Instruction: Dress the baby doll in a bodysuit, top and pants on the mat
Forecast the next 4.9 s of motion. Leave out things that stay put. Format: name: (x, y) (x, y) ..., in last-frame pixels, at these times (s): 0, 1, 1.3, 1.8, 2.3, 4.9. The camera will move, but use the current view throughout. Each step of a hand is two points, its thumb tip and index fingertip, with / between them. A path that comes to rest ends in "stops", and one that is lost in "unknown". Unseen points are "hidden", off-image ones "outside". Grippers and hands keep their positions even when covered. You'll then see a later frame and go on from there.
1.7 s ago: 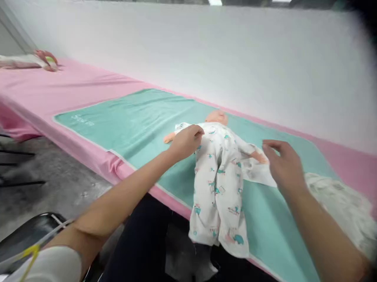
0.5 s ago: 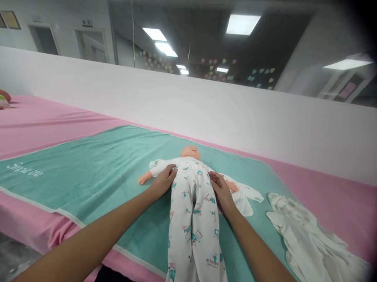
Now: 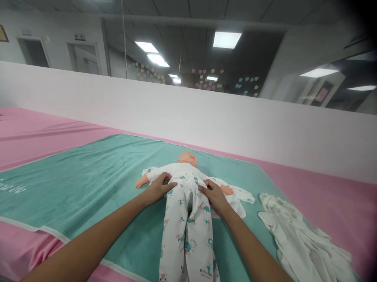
baby doll with white body: (185, 174) (185, 174) (185, 174) (185, 174) (185, 174) (186, 183)
baby pants with teal print: (187, 223) (182, 239) (181, 228) (183, 234) (179, 235) hidden
right hand: (199, 186)/(206, 191) (201, 205)/(205, 207) (203, 197)/(203, 198) (206, 232)/(198, 219) outside/(200, 212) (207, 177)/(202, 178)

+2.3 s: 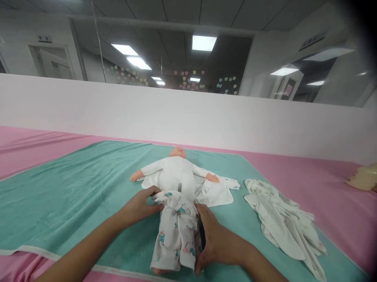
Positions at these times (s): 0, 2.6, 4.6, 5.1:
baby doll with white body: (178, 176) (177, 180) (74, 167) (77, 165)
baby pants with teal print: (176, 231) hidden (135, 205) (135, 205)
right hand: (199, 272)/(192, 204) (196, 172)/(193, 174) (100, 162)/(101, 161) (121, 168)/(124, 164)

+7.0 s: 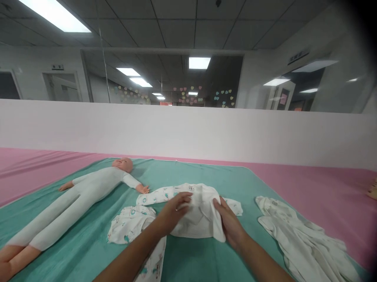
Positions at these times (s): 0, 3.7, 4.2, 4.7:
baby pants with pale green print: (280, 213) (274, 213) (275, 188) (198, 208)
left hand: (186, 206)/(191, 196) (159, 272)/outside (219, 228)/(218, 212) (197, 201)/(201, 197)
right hand: (213, 201)/(210, 194) (273, 207)/(275, 207) (274, 185)/(252, 180) (219, 231)/(213, 214)

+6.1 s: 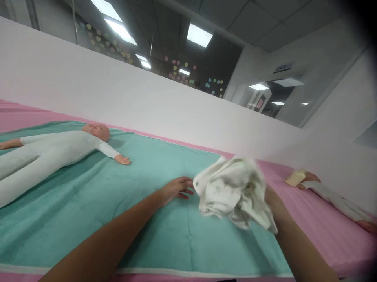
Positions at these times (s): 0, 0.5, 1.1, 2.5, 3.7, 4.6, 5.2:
baby top with pale green print: (233, 193) (191, 178) (178, 177) (198, 206) (173, 197) (199, 174) (191, 173)
left hand: (191, 182)/(195, 183) (185, 173)/(190, 171) (174, 170)/(171, 164) (175, 184)/(177, 188) (141, 161)/(133, 152) (166, 166)/(160, 162) (148, 158)/(147, 154)

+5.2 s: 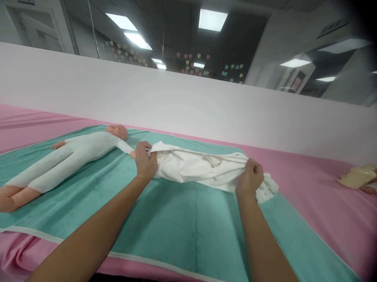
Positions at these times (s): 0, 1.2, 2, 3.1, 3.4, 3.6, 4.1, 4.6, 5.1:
baby top with pale green print: (197, 168) (195, 251) (202, 222) outside outside outside (178, 234) (184, 175) (185, 168)
right hand: (253, 162)/(248, 162) (258, 201)/(260, 204) outside outside outside outside (255, 218)/(240, 217) (213, 161)/(214, 168) (214, 159)/(213, 155)

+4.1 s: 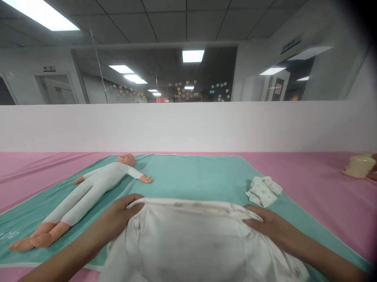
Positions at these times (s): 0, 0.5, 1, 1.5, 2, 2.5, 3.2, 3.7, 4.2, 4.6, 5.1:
baby top with pale green print: (191, 241) (191, 191) (191, 184) stops
right hand: (248, 215)/(241, 218) (215, 173)/(217, 180) (216, 171)/(215, 167) (192, 183)/(195, 178) (192, 182)/(193, 176) (189, 177)/(189, 171) (190, 173)/(189, 169) (190, 175)/(192, 171) (218, 177)/(215, 176) (213, 195)/(209, 192) (226, 193)/(222, 196)

